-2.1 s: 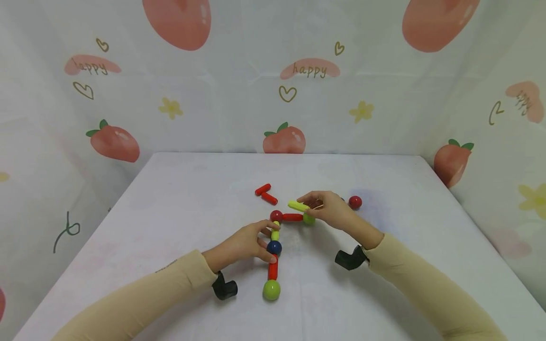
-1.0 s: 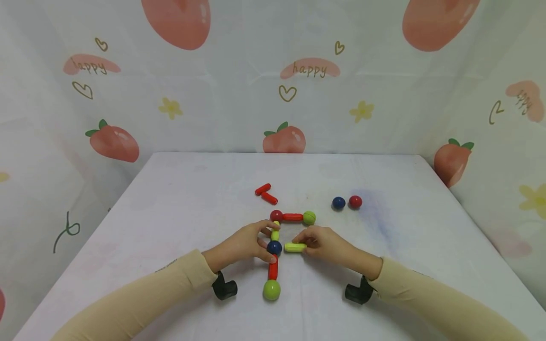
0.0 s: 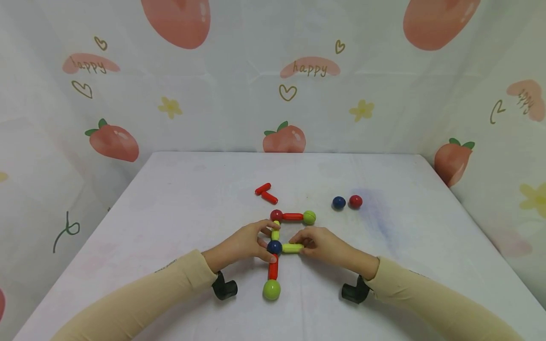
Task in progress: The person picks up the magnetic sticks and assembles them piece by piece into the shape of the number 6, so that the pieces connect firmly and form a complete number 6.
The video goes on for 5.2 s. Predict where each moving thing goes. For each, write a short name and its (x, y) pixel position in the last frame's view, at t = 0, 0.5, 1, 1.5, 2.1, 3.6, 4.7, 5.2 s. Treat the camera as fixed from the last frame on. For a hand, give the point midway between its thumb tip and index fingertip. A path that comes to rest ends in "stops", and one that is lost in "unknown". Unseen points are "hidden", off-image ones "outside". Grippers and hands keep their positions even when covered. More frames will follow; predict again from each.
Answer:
red magnetic stick: (270, 198) (270, 198) (270, 198) (270, 198) (270, 198) (270, 198) (276, 199) (284, 189)
right hand: (293, 249) (292, 249) (293, 250) (293, 250) (289, 218) (268, 197) (274, 201) (283, 191)

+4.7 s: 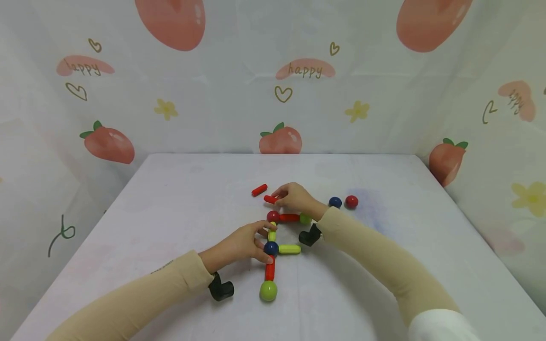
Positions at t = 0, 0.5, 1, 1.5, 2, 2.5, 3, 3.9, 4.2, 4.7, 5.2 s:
red magnetic stick: (272, 200) (280, 190) (289, 194) (294, 223) (296, 266) (292, 288) stops
right hand: (271, 202) (280, 191) (289, 195) (295, 225) (294, 270) (289, 293) stops

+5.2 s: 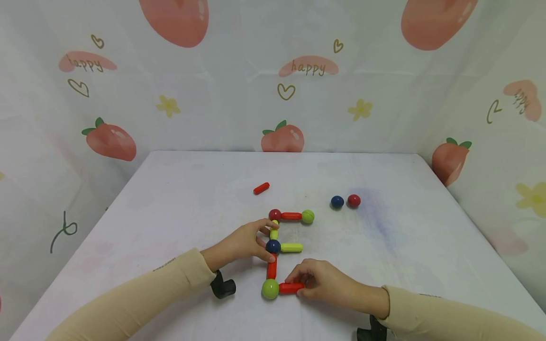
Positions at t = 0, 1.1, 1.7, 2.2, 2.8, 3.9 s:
right hand: (290, 293) (333, 193) (351, 193) (350, 199) stops

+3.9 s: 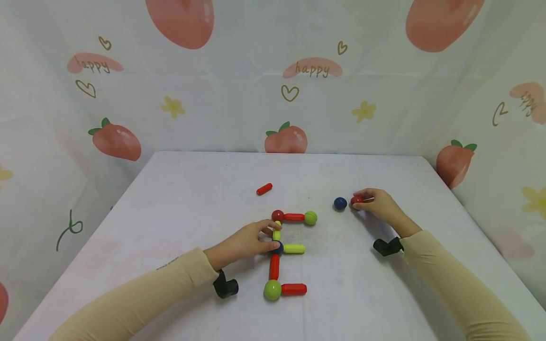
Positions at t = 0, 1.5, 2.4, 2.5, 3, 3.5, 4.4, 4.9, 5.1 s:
red magnetic ball: (357, 203) (342, 204) (319, 233) (318, 236) (315, 244) stops
right hand: (353, 201) (336, 205) (314, 237) (313, 239) (310, 247) stops

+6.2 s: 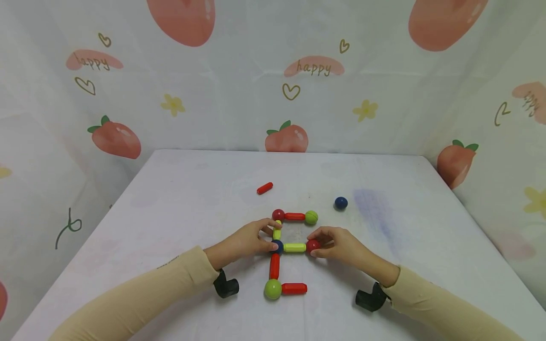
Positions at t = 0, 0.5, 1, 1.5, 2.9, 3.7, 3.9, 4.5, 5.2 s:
red magnetic stick: (264, 189) (264, 189) (264, 189) (264, 189) (265, 188) (268, 184) (276, 188) (299, 254) (299, 272)
left hand: (277, 241) (277, 240) (277, 241) (274, 231) (259, 191) (260, 189) (268, 192) (290, 257) (291, 275)

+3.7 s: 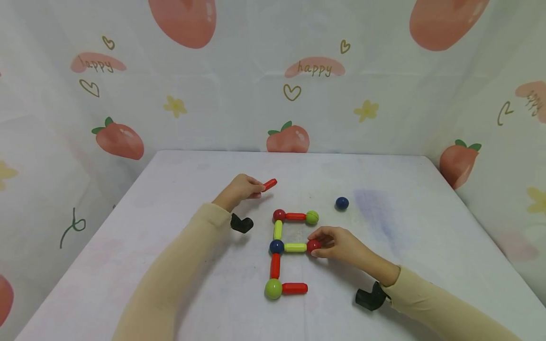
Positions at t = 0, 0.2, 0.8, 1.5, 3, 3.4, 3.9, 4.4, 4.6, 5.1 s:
red magnetic stick: (269, 185) (276, 188) (299, 254) (300, 272) stops
left hand: (261, 190) (269, 192) (291, 257) (292, 275) (279, 246) stops
right hand: (309, 251) (308, 251) (309, 250) (309, 251) (308, 250) (308, 251) (309, 246) (301, 253) (296, 265) (295, 277)

